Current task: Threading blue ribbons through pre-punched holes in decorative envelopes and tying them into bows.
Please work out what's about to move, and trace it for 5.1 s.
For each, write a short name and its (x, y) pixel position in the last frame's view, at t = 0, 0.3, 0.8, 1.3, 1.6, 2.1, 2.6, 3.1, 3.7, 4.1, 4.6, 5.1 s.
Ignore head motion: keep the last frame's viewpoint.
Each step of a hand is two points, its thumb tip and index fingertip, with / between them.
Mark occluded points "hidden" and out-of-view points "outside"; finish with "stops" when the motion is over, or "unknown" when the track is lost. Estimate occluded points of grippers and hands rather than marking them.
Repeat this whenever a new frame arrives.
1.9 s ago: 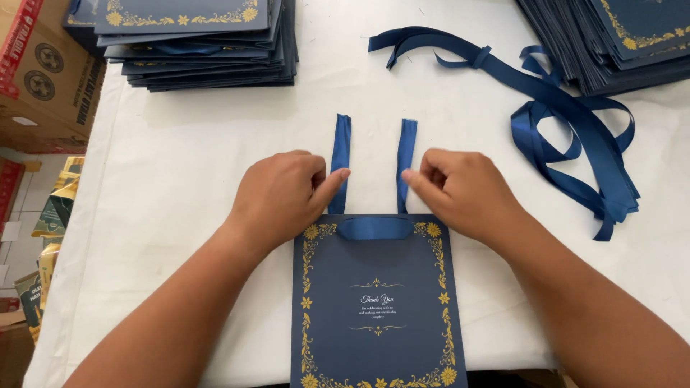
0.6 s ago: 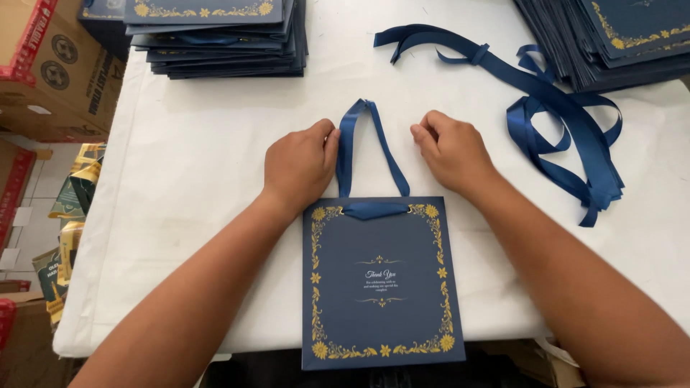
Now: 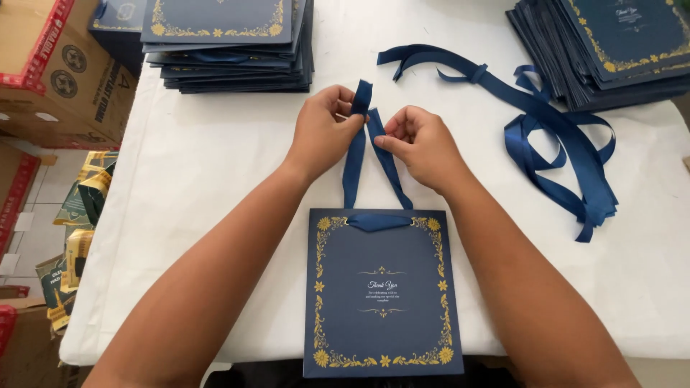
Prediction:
navy paper gift bag with gold floral border: (382, 291) (382, 291) (382, 291) (382, 291) (382, 291) (382, 291) (382, 291) (382, 291) (382, 291) (382, 291) (382, 291) (378, 274)
left hand: (360, 121)/(365, 110) (358, 125)/(356, 125) (362, 131)/(366, 134) (368, 136)/(367, 135) (365, 134)/(363, 131) (360, 127)/(364, 126) (362, 131)/(366, 126) (367, 139)/(374, 125) (373, 141)/(378, 135) (346, 117)/(356, 120) (336, 111)/(345, 112) (330, 109)/(334, 110)
right hand: (381, 141)/(386, 135) (387, 128)/(386, 123) (371, 139)/(382, 121) (361, 140)/(360, 142) (371, 139)/(369, 149) (371, 141)/(370, 150) (375, 135)/(370, 144) (374, 137)/(372, 146) (369, 149)/(372, 151) (356, 158)/(358, 156) (352, 170)/(360, 163) (371, 157)/(361, 156)

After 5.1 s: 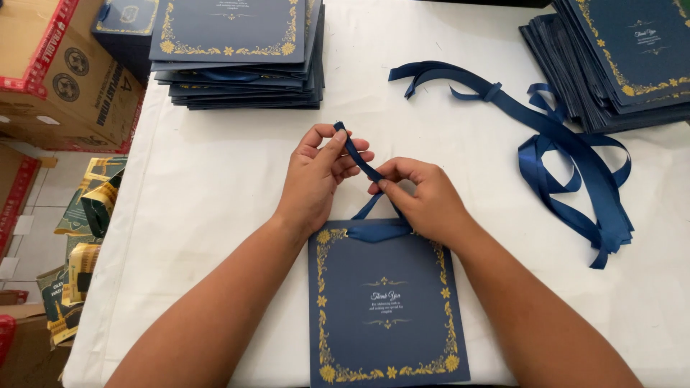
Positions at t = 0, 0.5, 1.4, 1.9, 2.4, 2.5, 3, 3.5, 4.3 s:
navy paper gift bag with gold floral border: (386, 300) (395, 274) (390, 282) (375, 283) (375, 281) (375, 282) (374, 273) (378, 272) (385, 273)
blue satin ribbon: (373, 176) (370, 168) (359, 198) (357, 187) (365, 177) (365, 175) (367, 170) (372, 171) (383, 177)
left hand: (340, 133)/(345, 134) (337, 131)/(342, 136) (352, 188)/(363, 141) (350, 191)/(354, 110) (360, 178)/(376, 111) (360, 177)/(374, 109) (363, 175)/(371, 107) (367, 176)/(372, 106) (386, 170)/(385, 159)
right hand: (381, 182)/(372, 181) (392, 173)/(379, 191) (363, 186)/(372, 199) (369, 190)/(369, 194) (376, 181)/(370, 189) (379, 178)/(370, 188) (376, 177)/(371, 182) (375, 173)/(379, 145) (388, 170)/(391, 168)

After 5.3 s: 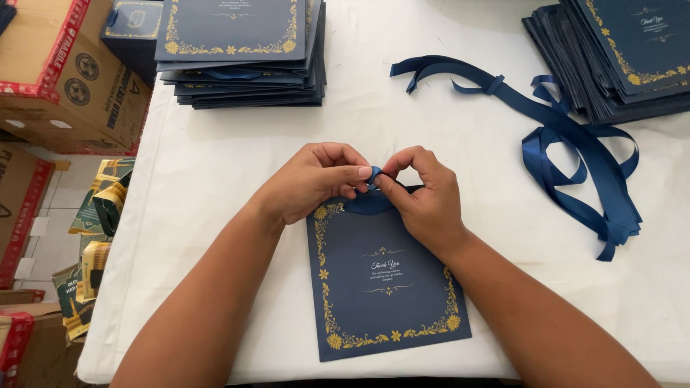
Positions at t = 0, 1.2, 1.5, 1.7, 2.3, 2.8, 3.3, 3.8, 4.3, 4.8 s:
navy paper gift bag with gold floral border: (386, 272) (392, 273) (394, 271) (399, 271) (405, 276) stops
blue satin ribbon: (373, 178) (372, 167) (377, 167) (379, 164) (379, 163) (379, 160) (380, 157) (380, 159) (374, 165) (371, 170)
left hand: (367, 174)/(369, 172) (366, 156)/(367, 161) (372, 158)/(373, 162) (374, 155)/(374, 158) (373, 155)/(375, 155) (371, 152)/(373, 153) (373, 152)/(376, 154) (374, 153)/(376, 154) (386, 171)/(382, 152) (371, 173)/(374, 163)
right hand: (378, 174)/(388, 172) (383, 163)/(381, 164) (384, 168)/(380, 169) (390, 167)/(385, 164) (390, 165)/(384, 162) (387, 164)/(385, 161) (392, 158)/(385, 160) (390, 160)/(383, 161) (387, 163)/(380, 166) (383, 164)/(377, 171)

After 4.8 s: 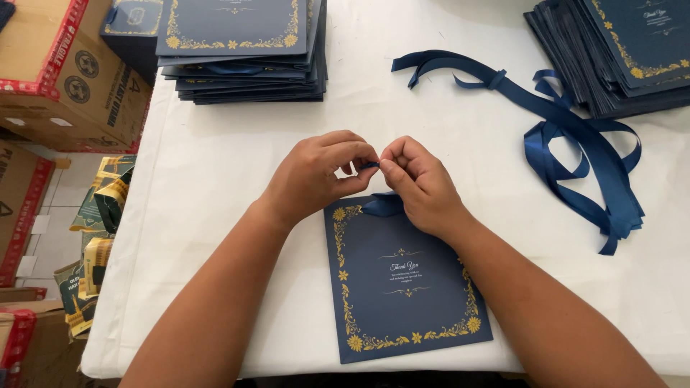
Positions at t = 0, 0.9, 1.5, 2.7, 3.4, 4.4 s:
navy paper gift bag with gold floral border: (405, 274) (405, 274) (405, 274) (405, 274) (461, 269) (456, 279)
blue satin ribbon: (373, 166) (378, 159) (376, 168) (379, 157) (509, 222) (443, 321)
left hand: (372, 168)/(375, 159) (368, 155)/(370, 157) (370, 173)/(375, 163) (373, 152)/(371, 132) (407, 330)/(398, 334) (411, 364)/(383, 351)
right hand: (385, 159)/(378, 167) (389, 156)/(386, 164) (387, 160)/(383, 169) (385, 164)/(386, 162) (499, 241)/(519, 254) outside/(455, 305)

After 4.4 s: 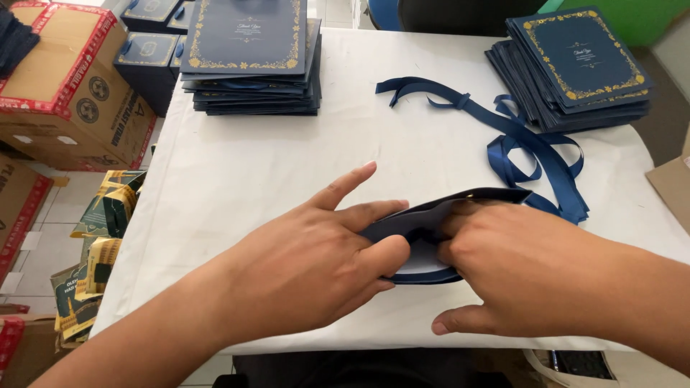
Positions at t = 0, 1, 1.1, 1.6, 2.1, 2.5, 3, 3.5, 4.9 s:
navy paper gift bag with gold floral border: (431, 237) (406, 189) (439, 166) (374, 231) (392, 251) (385, 234) stops
blue satin ribbon: (423, 276) (390, 147) (404, 125) hidden hidden hidden hidden hidden hidden
blue satin ribbon: hidden hidden hidden hidden hidden (517, 132) (477, 148) (475, 171) (492, 173)
left hand: (393, 278)/(371, 267) (344, 143)/(336, 136) (350, 134)/(346, 133) (347, 132)/(342, 106) (398, 215)/(403, 165) (379, 190)/(374, 149) (405, 213)/(390, 121) (382, 193)/(377, 188) (385, 168)/(391, 156)
right hand: (436, 336)/(432, 264) (530, 228)/(543, 185) (473, 247)/(481, 179) (375, 334)/(388, 239) (486, 113)/(492, 108) (508, 91)/(507, 96) (384, 161)/(395, 165) (530, 156)/(545, 171) (401, 172)/(395, 177)

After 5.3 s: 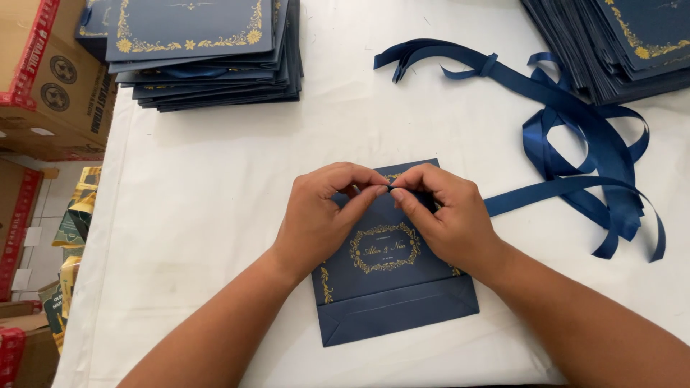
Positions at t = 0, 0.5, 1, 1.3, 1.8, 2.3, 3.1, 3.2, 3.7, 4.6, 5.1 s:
navy paper gift bag with gold floral border: (389, 255) (389, 255) (389, 255) (389, 255) (389, 255) (389, 255) (380, 261) (380, 274) (374, 291) stops
blue satin ribbon: (528, 195) (529, 198) (525, 198) (525, 198) (525, 199) (526, 197) (532, 201) (531, 204) (528, 208) stops
left hand: (382, 187)/(385, 181) (387, 196)/(390, 188) (383, 203)/(387, 197) (376, 203)/(387, 197) (377, 200)/(385, 191) (378, 194)/(381, 203) (365, 187)/(372, 167) (363, 200)/(366, 186) (357, 224)/(364, 216) (370, 212)/(383, 203) (372, 213)/(382, 198)
right hand: (397, 188)/(394, 191) (399, 193)/(394, 193) (400, 198)/(388, 200) (401, 197)/(392, 198) (395, 187)/(389, 188) (397, 196)/(391, 193) (402, 188)/(404, 195) (396, 196)/(401, 200) (388, 210)/(398, 217) (389, 217)/(396, 217) (383, 221)/(392, 211)

